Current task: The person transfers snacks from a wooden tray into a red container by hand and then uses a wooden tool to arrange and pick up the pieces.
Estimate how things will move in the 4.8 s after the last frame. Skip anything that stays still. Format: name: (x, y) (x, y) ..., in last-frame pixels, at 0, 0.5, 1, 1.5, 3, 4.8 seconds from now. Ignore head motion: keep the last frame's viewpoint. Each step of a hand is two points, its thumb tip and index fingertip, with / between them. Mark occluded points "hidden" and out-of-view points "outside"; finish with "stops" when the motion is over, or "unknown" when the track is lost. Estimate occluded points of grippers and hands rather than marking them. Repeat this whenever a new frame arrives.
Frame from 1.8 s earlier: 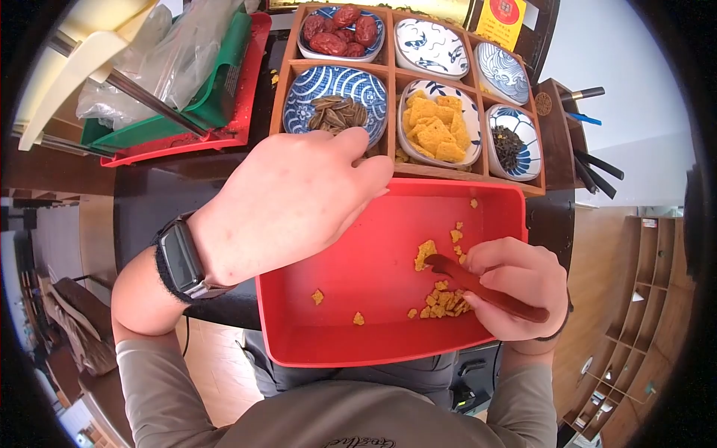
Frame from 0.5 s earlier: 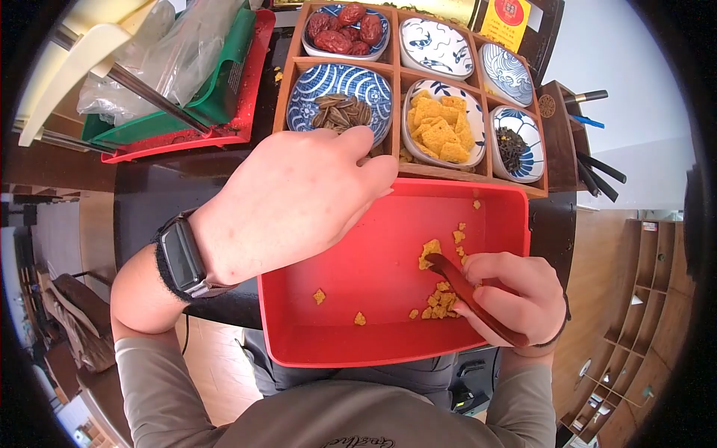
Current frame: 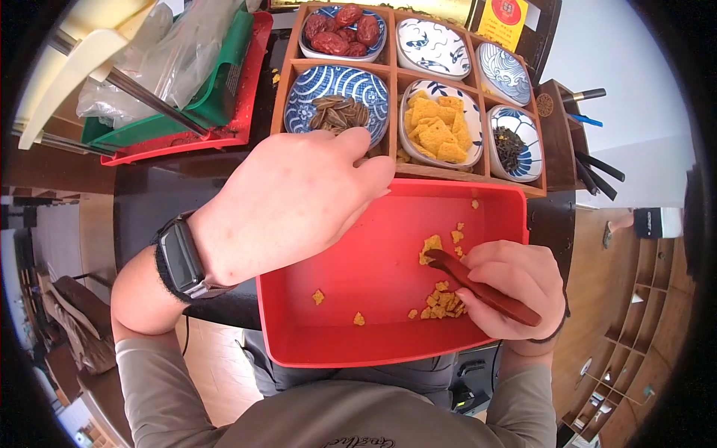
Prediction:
reddish-brown wooden tongs: (482, 288) (501, 272) (500, 232) (472, 297) (474, 313) (476, 306)
large yellow cracker: (430, 249) (430, 249) (430, 249) (431, 311) (418, 316) (407, 319)
right hand: (454, 290)/(473, 276) (473, 273)/(487, 259) (480, 237)/(491, 221) (453, 309)/(459, 293) (458, 320)/(461, 307) (456, 325)/(462, 301)

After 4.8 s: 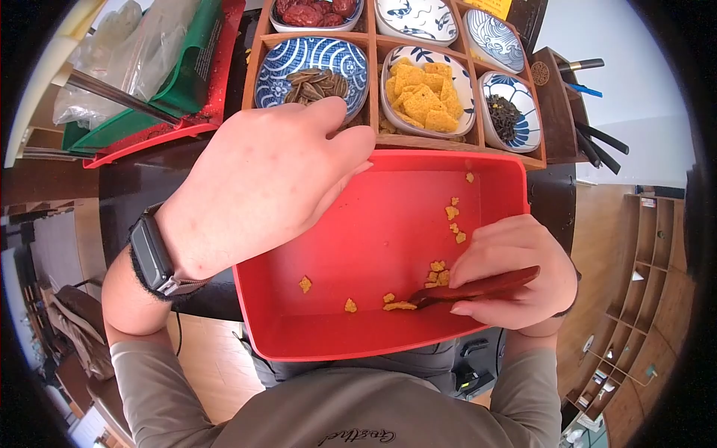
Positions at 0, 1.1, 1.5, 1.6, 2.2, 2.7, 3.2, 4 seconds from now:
reddish-brown wooden tongs: (475, 289) (474, 297) (539, 235) (550, 201) (546, 124) (573, 180) (532, 198) (514, 211)
large yellow cracker: (400, 306) (393, 306) (433, 258) (449, 206) (458, 90) (454, 95) hidden hidden
right hand: (454, 310)/(459, 285) (450, 319)/(466, 293) (550, 233)/(556, 226) (577, 187)/(571, 194) (550, 123)/(545, 117) (591, 157)/(581, 156) (501, 191)/(515, 191) (488, 208)/(501, 202)

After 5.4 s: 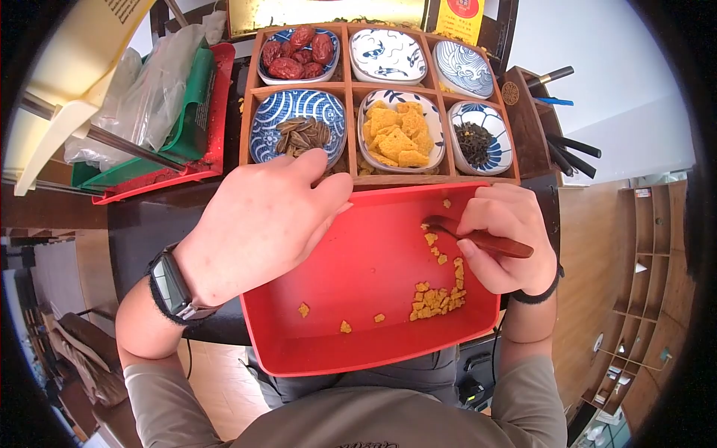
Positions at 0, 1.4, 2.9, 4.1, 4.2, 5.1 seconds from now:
reddish-brown wooden tongs: (477, 236) (510, 183) (490, 205) (524, 203) (517, 195) (523, 222)
small yellow cracker crumb: (426, 226) (432, 158) hidden hidden hidden hidden
small yellow cracker crumb: (447, 204) (447, 204) (446, 202) (444, 177) (441, 167) hidden
right hand: (458, 242)/(468, 234) (497, 185)/(508, 173) (470, 196)/(480, 199) (527, 201)/(532, 191) (517, 198)/(522, 182) (520, 216)/(525, 210)

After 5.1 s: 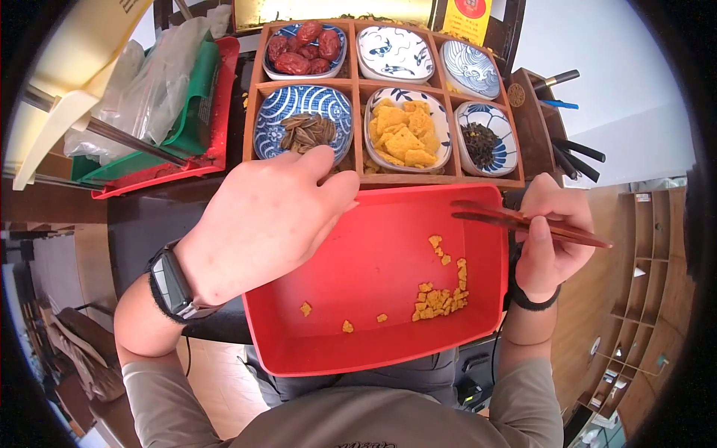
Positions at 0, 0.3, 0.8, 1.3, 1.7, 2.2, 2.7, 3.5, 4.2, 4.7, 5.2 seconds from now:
reddish-brown wooden tongs: (529, 224) (514, 236) (492, 248) (487, 250) (485, 250) (489, 251) (481, 253) (529, 226) (537, 200) (502, 264) (487, 263)
yellow cracker fragment: (435, 240) (435, 240) (435, 240) (435, 240) (431, 237) (430, 238) (427, 238) (443, 192) hidden hidden hidden
right hand: (526, 218)/(531, 212) (495, 229)/(505, 230) (475, 240)/(481, 240) (469, 244)/(476, 243) (465, 242)/(477, 246) (468, 242)/(479, 246) (459, 248)/(476, 253) (530, 243)/(535, 219) (537, 200)/(541, 187) (475, 258)/(490, 259) (457, 257)/(485, 261)

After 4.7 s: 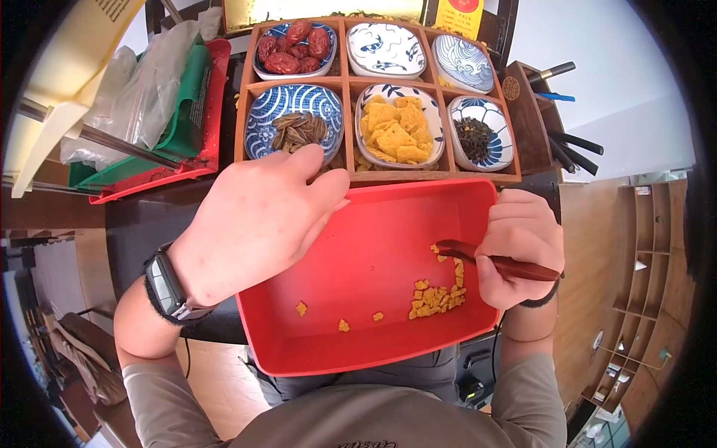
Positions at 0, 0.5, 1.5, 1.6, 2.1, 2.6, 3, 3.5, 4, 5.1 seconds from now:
reddish-brown wooden tongs: (497, 261) (482, 260) (522, 227) (524, 209) (505, 169) (536, 233) (519, 234) (519, 255) (490, 305) (472, 306)
small yellow cracker crumb: (434, 249) (433, 248) (435, 197) (439, 172) (431, 138) hidden hidden hidden hidden hidden
right hand: (470, 254)/(485, 255) (451, 254)/(480, 258) (538, 246)/(540, 219) (522, 223)/(530, 199) (494, 175)/(501, 159) (543, 229)/(541, 224) (507, 229)/(517, 223) (509, 256)/(517, 248) (481, 312)/(488, 298) (457, 309)/(469, 302)

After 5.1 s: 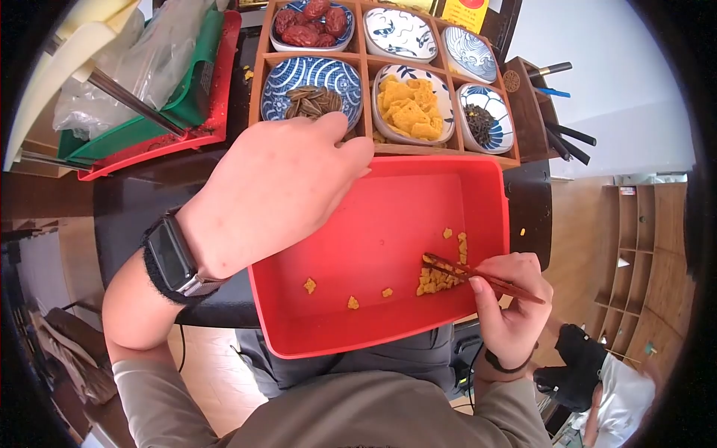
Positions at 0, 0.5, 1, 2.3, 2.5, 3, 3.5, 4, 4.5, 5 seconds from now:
reddish-brown wooden tongs: (483, 278) (508, 286) (555, 149) (529, 213) (522, 225) (490, 238) (480, 258) (477, 262) (490, 243) (500, 235)
small yellow cracker crumb: (427, 259) (435, 261) (474, 137) hidden hidden hidden hidden hidden hidden hidden
right hand: (468, 282)/(480, 273) (488, 291)/(508, 282) (549, 137)/(554, 141) (506, 211)/(521, 206) (497, 222)/(514, 215) (478, 247)/(492, 231) (469, 246)/(483, 240) (463, 252)/(481, 246) (473, 250)/(484, 233) (478, 241)/(498, 233)

